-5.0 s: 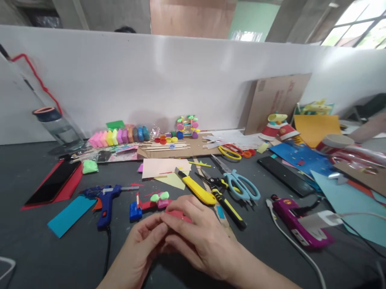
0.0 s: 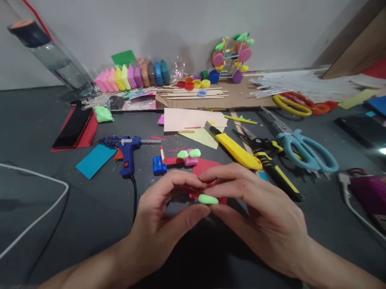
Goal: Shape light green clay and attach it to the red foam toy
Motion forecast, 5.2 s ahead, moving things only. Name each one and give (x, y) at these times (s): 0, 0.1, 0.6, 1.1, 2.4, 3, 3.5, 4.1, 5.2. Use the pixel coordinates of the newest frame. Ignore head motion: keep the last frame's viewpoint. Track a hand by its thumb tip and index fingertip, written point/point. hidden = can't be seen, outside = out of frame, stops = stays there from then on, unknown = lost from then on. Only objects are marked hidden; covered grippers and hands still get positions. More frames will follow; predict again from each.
small piece of light green clay: (208, 199) (208, 198) (203, 191) (198, 189) (200, 198) (199, 194) (199, 190) (199, 191) (202, 199)
left hand: (207, 202)/(204, 186) (203, 203)/(207, 191) (198, 192)/(202, 188) (203, 189)/(202, 184) (209, 197)/(211, 194) (201, 196)/(202, 191) (200, 191)/(203, 187) (197, 189)/(201, 194) (204, 186)/(226, 186)
right hand: (210, 205)/(205, 199) (210, 202)/(204, 198) (206, 198)/(203, 195) (206, 198)/(204, 187) (199, 205)/(189, 186) (204, 196)/(203, 194) (206, 191)/(206, 193) (203, 194)/(202, 196) (207, 196)/(197, 189)

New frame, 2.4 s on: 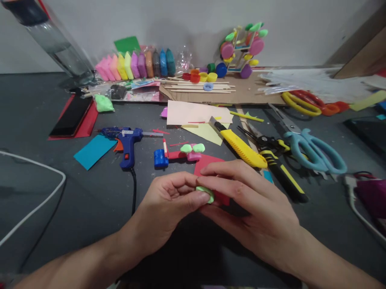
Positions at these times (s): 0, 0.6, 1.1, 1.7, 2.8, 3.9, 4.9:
small piece of light green clay: (206, 193) (203, 190) (204, 186) (204, 187) (208, 195) (199, 195) (195, 194)
left hand: (215, 193)/(218, 190) (205, 192)/(207, 186) (205, 187)/(208, 183) (201, 184)/(205, 190) (210, 181)/(235, 182) (196, 170)/(223, 181) (189, 168)/(225, 188)
right hand: (204, 201)/(195, 180) (210, 192)/(208, 190) (212, 187)/(211, 189) (208, 190)/(207, 191) (212, 192)/(203, 184) (204, 193)/(193, 184) (202, 196)/(193, 192)

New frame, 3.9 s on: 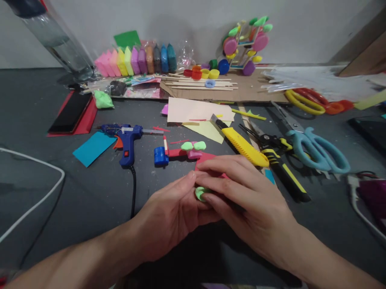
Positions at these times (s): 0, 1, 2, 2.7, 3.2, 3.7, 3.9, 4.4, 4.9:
small piece of light green clay: (200, 193) (195, 192) (196, 198) (191, 198) (198, 193) (203, 187) (203, 186) (203, 182) (201, 182)
left hand: (197, 168)/(225, 179) (189, 166)/(227, 186) (192, 169)/(219, 188) (190, 168)/(213, 183) (191, 165)/(212, 180) (207, 185)/(210, 188) (212, 185)/(210, 184) (205, 187)/(212, 185) (200, 182)/(205, 183)
right hand: (205, 191)/(194, 182) (203, 195)/(194, 190) (198, 201)/(192, 187) (195, 201)/(190, 194) (203, 195)/(195, 189) (206, 191)/(207, 181) (212, 187)/(210, 187) (213, 188)/(212, 186) (208, 184)/(209, 187)

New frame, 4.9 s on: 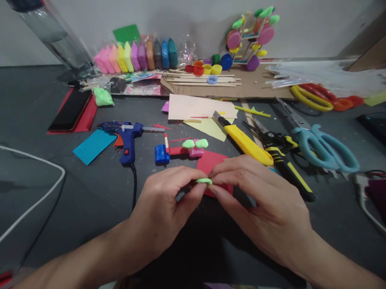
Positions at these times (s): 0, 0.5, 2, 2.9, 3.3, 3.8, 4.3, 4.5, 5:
small piece of light green clay: (204, 181) (202, 181) (203, 177) (196, 173) (203, 181) (203, 179) (200, 176) (203, 179) (204, 178)
left hand: (202, 181)/(208, 182) (201, 182)/(209, 184) (209, 175)/(212, 171) (203, 172)/(204, 175) (205, 184)/(212, 185) (205, 178)/(210, 181) (202, 177)/(206, 177) (206, 181)/(215, 180) (207, 181)/(209, 179)
right hand: (211, 183)/(212, 186) (214, 186)/(209, 188) (210, 185)/(201, 168) (207, 190)/(194, 164) (207, 183)/(210, 185) (215, 183)/(208, 180) (208, 186)/(208, 180) (211, 183)/(211, 183) (213, 185)/(213, 181)

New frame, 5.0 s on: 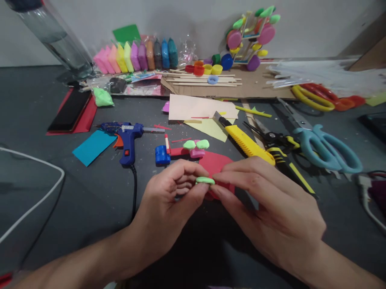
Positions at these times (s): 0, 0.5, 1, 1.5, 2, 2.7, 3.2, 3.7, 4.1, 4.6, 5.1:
left hand: (208, 182)/(211, 180) (210, 176)/(206, 177) (208, 174)/(205, 172) (209, 175)/(218, 176) (209, 173)/(220, 172) (208, 173)/(220, 172) (208, 173)/(224, 169) (213, 177)/(214, 178) (211, 176)/(213, 180) (206, 173)/(207, 178) (206, 173)/(213, 178)
right hand: (214, 186)/(215, 183) (218, 185)/(204, 177) (216, 187)/(201, 172) (210, 188)/(198, 169) (205, 190)/(194, 165) (199, 199)/(196, 164) (208, 189)/(198, 170) (207, 189)/(196, 163) (202, 194)/(192, 164) (200, 200)/(190, 161) (203, 201)/(192, 162)

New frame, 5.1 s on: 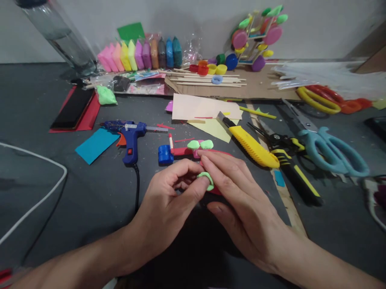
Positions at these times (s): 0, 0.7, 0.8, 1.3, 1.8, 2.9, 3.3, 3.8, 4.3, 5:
small piece of light green clay: (207, 180) (206, 180) (206, 180) (211, 185) (216, 183) (220, 184) (218, 181) (210, 181) (209, 179) (218, 180)
left hand: (211, 174)/(218, 179) (216, 178)/(211, 180) (215, 177)/(212, 180) (215, 183)/(217, 183) (216, 185)/(218, 182) (217, 181)/(233, 187) (219, 176)/(230, 171) (220, 176)/(219, 183) (217, 173)/(221, 177) (224, 182)/(237, 167)
right hand: (208, 202)/(197, 163) (203, 198)/(196, 158) (204, 198)/(195, 158) (213, 191)/(209, 181) (218, 182)/(216, 180) (224, 183)/(218, 178) (226, 183)/(211, 167) (221, 190)/(204, 171) (214, 190)/(210, 170) (222, 187)/(221, 187)

